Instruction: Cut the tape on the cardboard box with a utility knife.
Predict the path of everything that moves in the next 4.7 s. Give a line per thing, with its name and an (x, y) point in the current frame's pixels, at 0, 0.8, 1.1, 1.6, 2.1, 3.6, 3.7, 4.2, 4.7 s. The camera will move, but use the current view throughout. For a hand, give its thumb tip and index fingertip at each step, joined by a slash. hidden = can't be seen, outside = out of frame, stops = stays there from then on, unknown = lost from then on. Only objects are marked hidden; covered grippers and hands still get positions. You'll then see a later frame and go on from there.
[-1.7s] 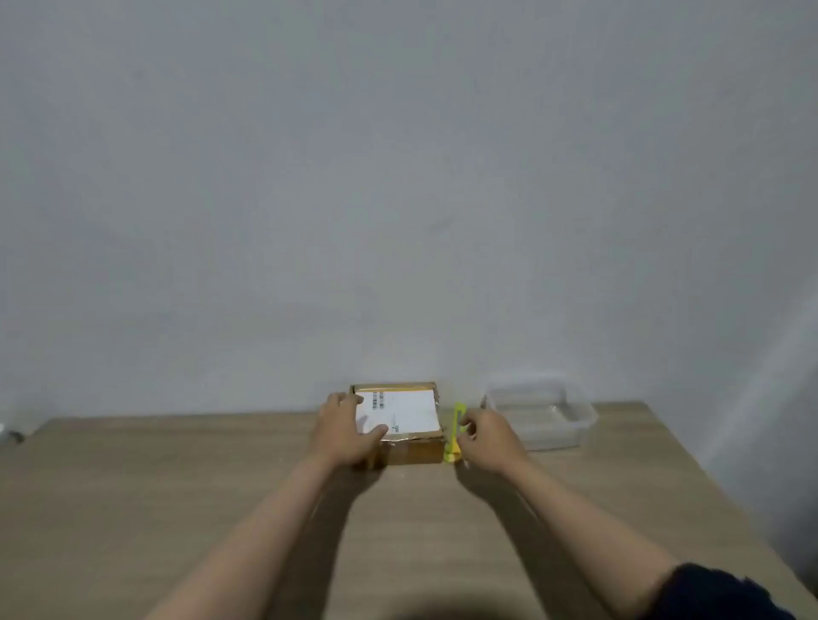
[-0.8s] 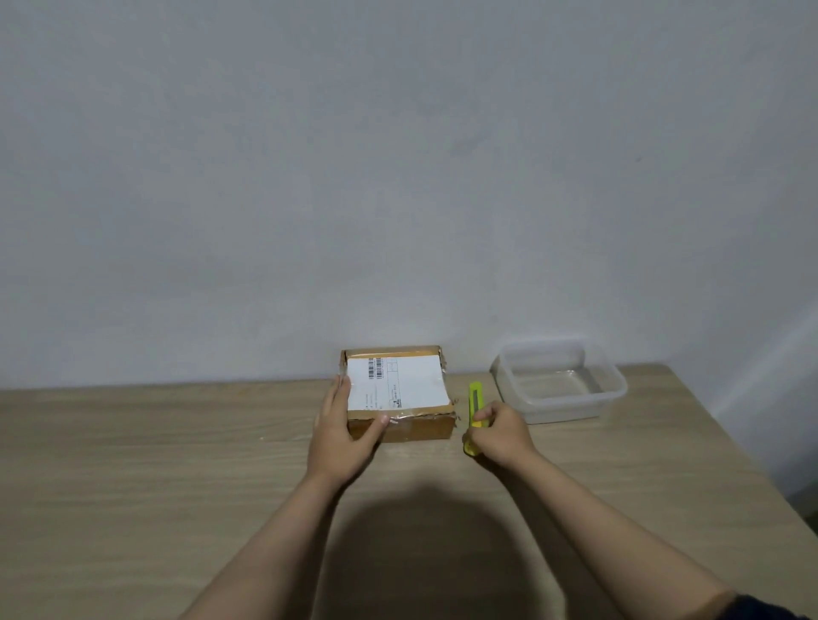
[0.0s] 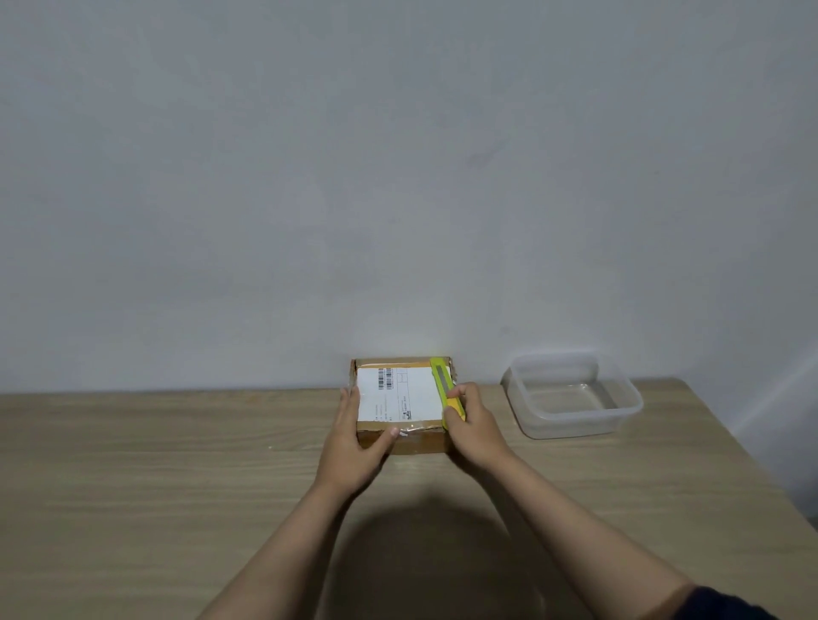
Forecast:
cardboard box with white label: (403, 401) (411, 600) (420, 615) (421, 614) (420, 613) outside (418, 612) outside outside
yellow-green utility knife: (447, 390) (488, 596) (527, 598) outside outside outside outside outside outside
left hand: (398, 426)/(361, 384) outside/(348, 580) outside/(345, 582) outside/(346, 568) outside/(345, 564) outside/(344, 564) outside/(348, 565) outside/(374, 544) outside/(383, 614)
right hand: (449, 408)/(449, 400) outside/(493, 612) outside/(521, 606) outside outside/(522, 586) outside outside outside outside

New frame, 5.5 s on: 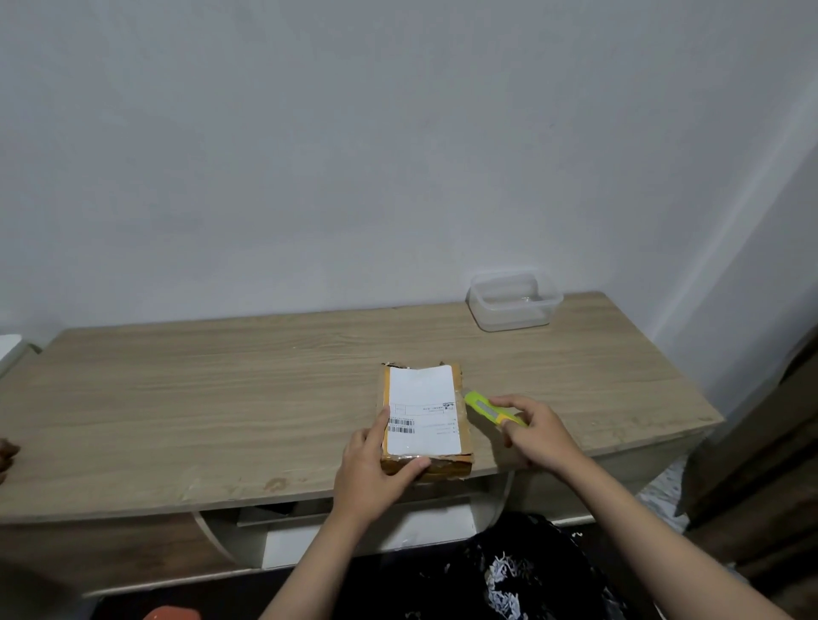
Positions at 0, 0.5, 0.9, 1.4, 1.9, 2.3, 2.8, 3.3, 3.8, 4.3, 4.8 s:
yellow-green utility knife: (495, 413) (494, 417) (495, 455) (516, 437) (521, 445) (506, 437) (505, 418) (494, 405) (497, 410) (495, 415) (516, 432)
left hand: (427, 457)/(388, 403) (428, 457)/(389, 404) (429, 458)/(390, 405) (427, 452)/(403, 417) (405, 437)/(389, 381) (423, 454)/(382, 377) (445, 442)/(389, 383) stops
right hand: (502, 420)/(487, 399) (504, 423)/(485, 406) (506, 451)/(483, 436) (523, 448)/(508, 422) (527, 457)/(514, 426) (513, 451)/(499, 423) (510, 435)/(502, 403) (500, 425)/(489, 398) (502, 426)/(494, 410) (505, 440)/(495, 425) (524, 448)/(511, 427)

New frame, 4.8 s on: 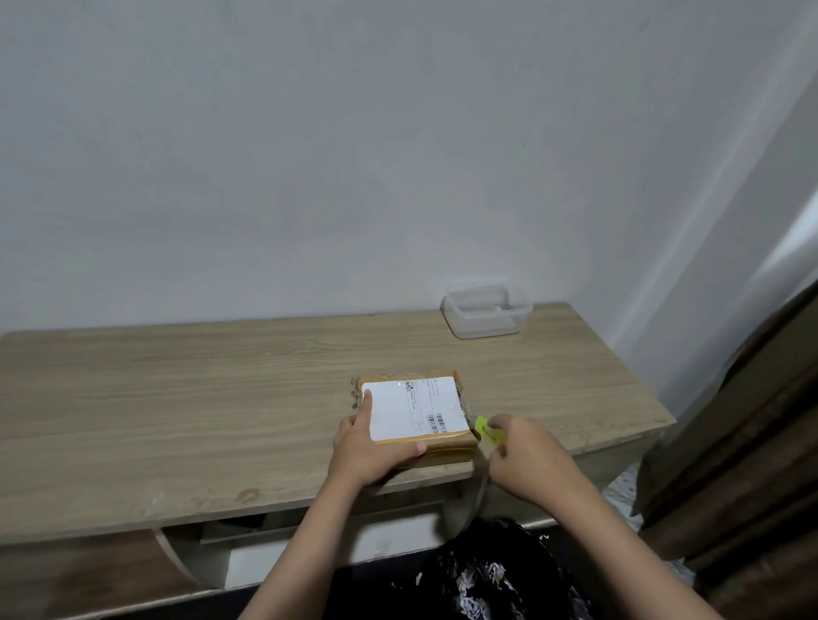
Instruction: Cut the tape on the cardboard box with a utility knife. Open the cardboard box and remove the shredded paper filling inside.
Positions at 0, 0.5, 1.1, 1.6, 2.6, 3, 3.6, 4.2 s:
cardboard box with white label: (414, 417) (394, 404) (402, 386) (395, 373) (387, 374) (387, 407) (399, 435) (399, 424)
yellow-green utility knife: (492, 435) (501, 414) (475, 387) (446, 348) (437, 345) stops
left hand: (424, 445)/(367, 389) (377, 424)/(344, 394) (424, 427)/(361, 367) (360, 408)/(365, 378) (405, 409)/(348, 392) (379, 455)/(333, 402) (382, 466)/(341, 409) (382, 466)/(339, 406)
right hand: (501, 450)/(488, 430) (503, 426)/(495, 399) (479, 404)/(477, 367) (442, 355)/(448, 333) (420, 363)/(418, 348) (421, 423)/(422, 396) (436, 395)/(444, 379) (409, 383)/(424, 337)

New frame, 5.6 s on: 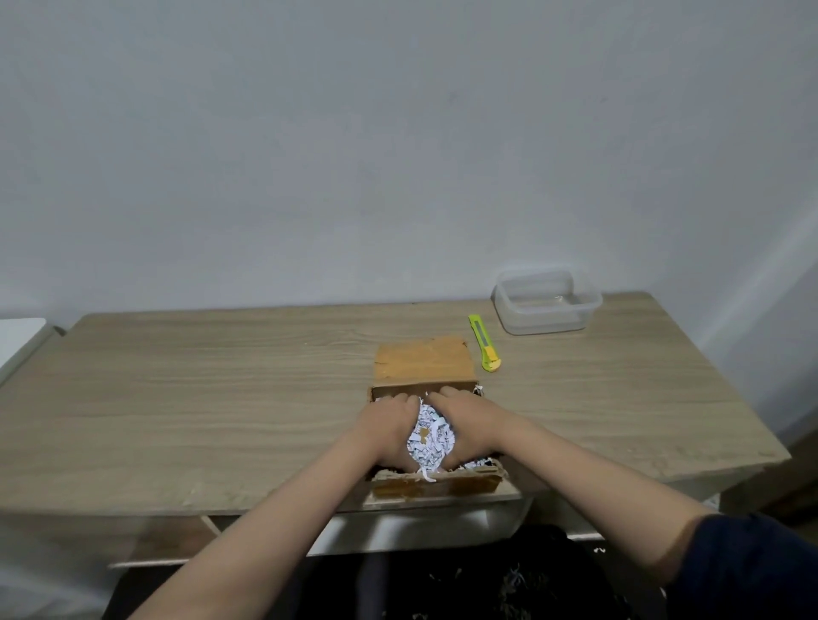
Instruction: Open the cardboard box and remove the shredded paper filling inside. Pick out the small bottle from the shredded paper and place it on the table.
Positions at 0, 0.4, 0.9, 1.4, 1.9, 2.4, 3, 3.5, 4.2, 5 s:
white shredded paper filling: (429, 438) (429, 436) (424, 407) (414, 365) (498, 306) (625, 352) (622, 382) stops
left hand: (417, 464)/(412, 412) (420, 459)/(417, 409) (427, 439)/(412, 383) (410, 395)/(401, 336) (484, 342)/(481, 276) (604, 383)/(593, 328) (609, 418)/(580, 346) (609, 407)/(595, 377) (588, 405)/(576, 406) (600, 411)/(596, 396)
right hand: (440, 468)/(430, 410) (441, 465)/(432, 410) (432, 443)/(416, 371) (418, 395)/(410, 329) (505, 341)/(494, 272) (633, 383)/(608, 323) (637, 414)/(607, 342) (635, 407)/(623, 393) (656, 407)/(661, 406) (637, 404)/(627, 395)

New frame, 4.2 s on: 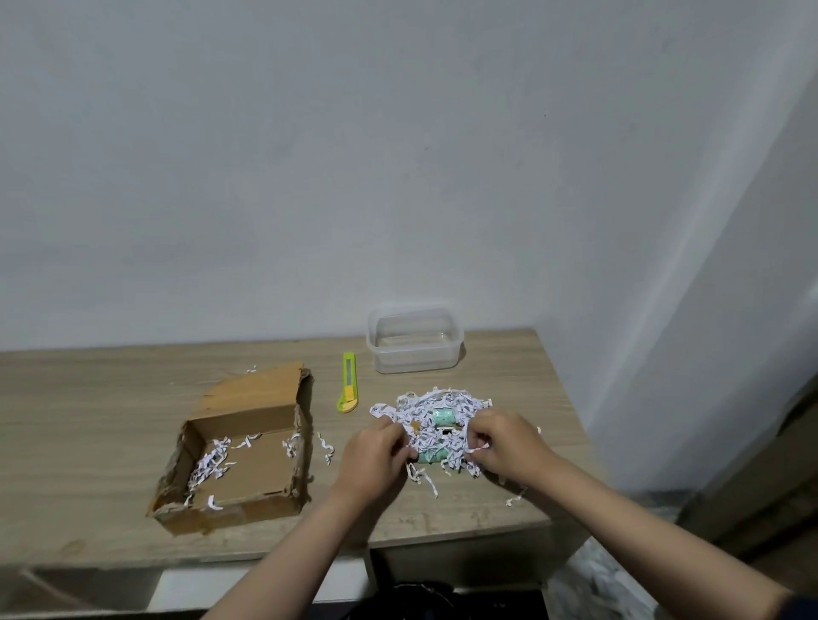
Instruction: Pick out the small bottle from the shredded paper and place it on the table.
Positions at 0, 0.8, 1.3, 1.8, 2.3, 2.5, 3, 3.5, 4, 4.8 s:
small mint-green bottle on cardboard backing: (433, 455) (433, 455) (433, 455) (426, 451) (429, 449) (432, 444) (443, 390) (516, 363) (509, 379) (515, 384)
left hand: (414, 450)/(400, 451) (420, 456)/(427, 439) (402, 464)/(400, 464) (395, 460)/(397, 438) (389, 455)/(391, 438) (389, 456)/(391, 439) (393, 461)/(380, 436) (405, 454)/(376, 410) (403, 451)/(381, 409) (424, 430)/(412, 395)
right hand: (477, 452)/(478, 452) (456, 449)/(451, 439) (469, 464)/(475, 465) (417, 449)/(413, 444) (417, 454)/(417, 436) (421, 449)/(422, 429) (433, 396)/(442, 378) (505, 363)/(509, 353) (498, 381)/(501, 375) (448, 426)/(445, 399)

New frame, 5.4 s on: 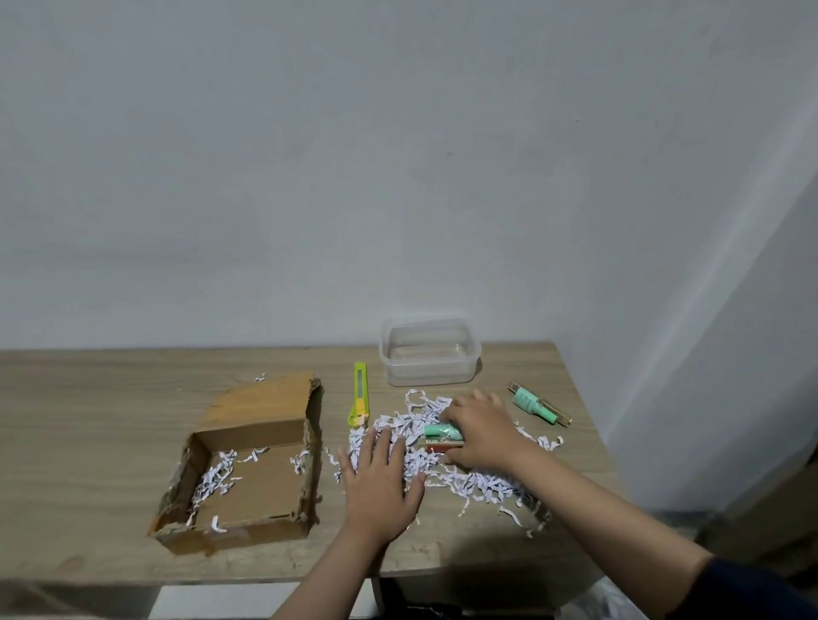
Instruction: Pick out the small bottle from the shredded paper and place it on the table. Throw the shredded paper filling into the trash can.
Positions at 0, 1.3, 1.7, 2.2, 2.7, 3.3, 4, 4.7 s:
white shredded paper filling: (446, 454) (446, 454) (446, 454) (446, 454) (446, 454) (448, 443) (443, 438) (478, 535)
small mint-green bottle on cardboard backing: (445, 435) (454, 408) (478, 355) (535, 357) (533, 376) stops
left hand: (422, 468)/(402, 432) (424, 476)/(399, 428) (416, 465)/(373, 429) (418, 455)/(383, 419) (420, 454)/(382, 415) (410, 448)/(380, 421) (430, 427)/(437, 407) (458, 541)/(464, 508)
right hand: (440, 455)/(439, 421) (438, 427)/(441, 393) (470, 369)/(477, 332) (522, 371)/(531, 347) (529, 372)/(533, 364) (489, 439)/(502, 419) (454, 428)/(450, 410) (488, 525)/(476, 496)

